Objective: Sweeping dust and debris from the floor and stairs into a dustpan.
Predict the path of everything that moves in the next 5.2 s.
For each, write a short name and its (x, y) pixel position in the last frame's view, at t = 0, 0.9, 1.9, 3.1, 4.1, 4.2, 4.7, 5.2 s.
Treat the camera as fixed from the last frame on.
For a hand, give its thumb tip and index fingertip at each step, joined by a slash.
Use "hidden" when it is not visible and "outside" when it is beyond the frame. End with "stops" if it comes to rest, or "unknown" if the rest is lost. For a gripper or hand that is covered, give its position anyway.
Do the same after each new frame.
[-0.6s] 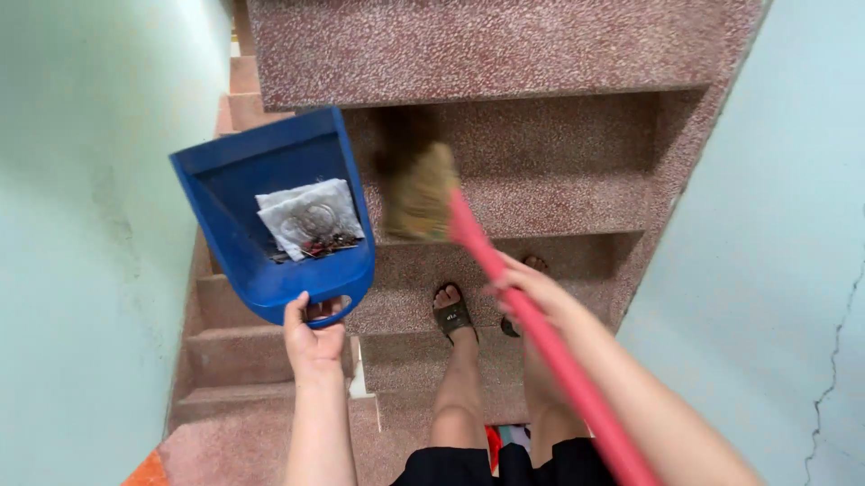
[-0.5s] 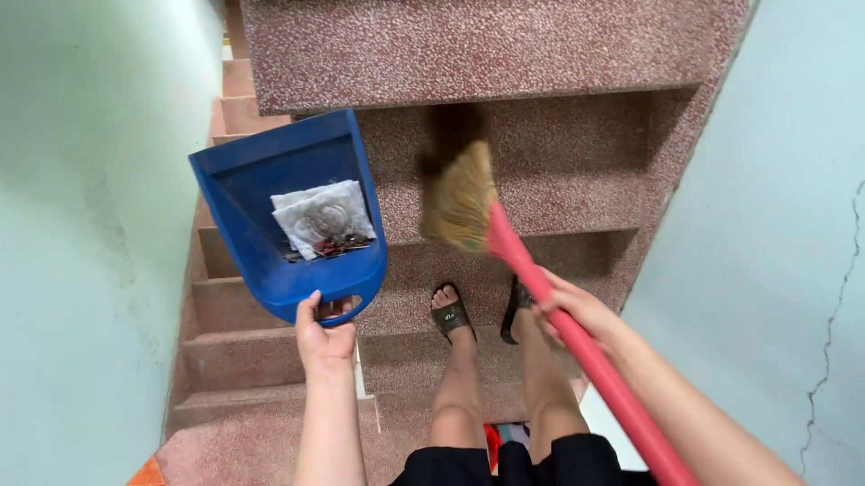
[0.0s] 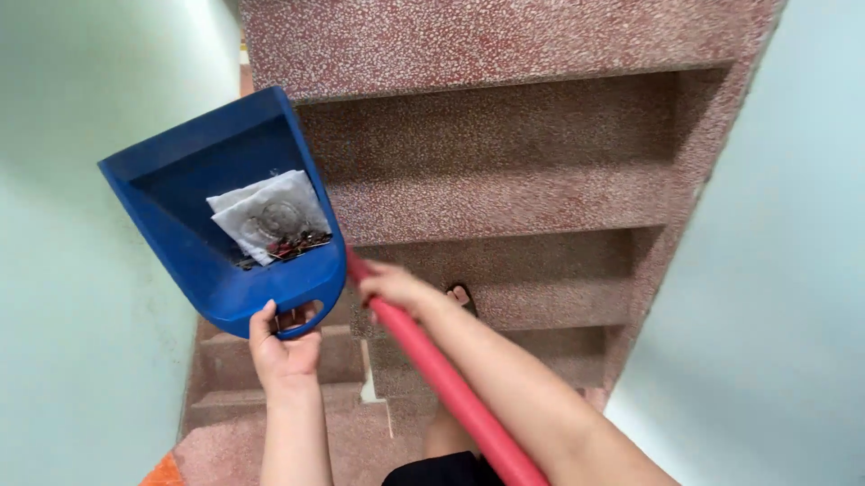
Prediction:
blue plastic dustpan with debris: (236, 213) (468, 259) (338, 314) (404, 301) (426, 290) (425, 287) (447, 286) (412, 297)
straw broom with red handle: (362, 275) (688, 330) (539, 359) (589, 263) (570, 358) (572, 324) (649, 315) (532, 426)
left hand: (274, 303)/(273, 291) (465, 326)/(460, 317) (358, 381)/(355, 372) (418, 369)/(410, 355) (421, 366)/(414, 348) (421, 365)/(414, 345) (445, 358)/(439, 343) (408, 375)/(406, 357)
right hand: (373, 291)/(363, 257) (700, 384)/(682, 357) (564, 404)/(559, 357) (607, 279)/(594, 269) (574, 380)/(566, 346) (579, 335)/(573, 313) (656, 347)/(640, 352) outside/(523, 436)

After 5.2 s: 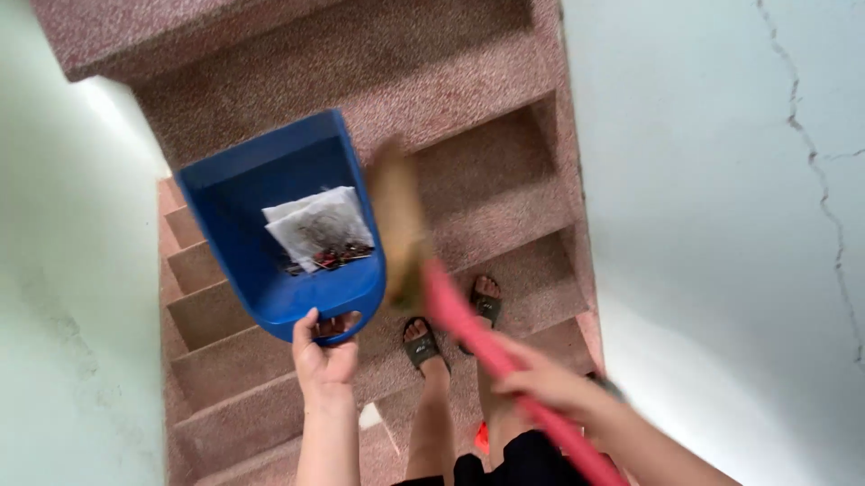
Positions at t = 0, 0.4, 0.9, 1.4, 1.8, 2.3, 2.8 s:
blue plastic dustpan with debris: (289, 227) (213, 301) (262, 285) (290, 273) (318, 277) (264, 327) (351, 286)
straw broom with red handle: (459, 319) (355, 312) (465, 309) (481, 291) (509, 293) (390, 283) (561, 299)
left hand: (310, 314)/(310, 301) (253, 377)/(253, 366) (298, 360)/(298, 351) (328, 351)/(325, 342) (362, 353)/(356, 343) (321, 387)/(316, 378) (375, 351)/(371, 340)
right hand: (480, 384)/(457, 337) (379, 332)/(377, 301) (474, 372)/(465, 325) (522, 328)/(510, 291) (540, 360)/(516, 320) (415, 301)/(404, 275) (569, 340)/(563, 301)

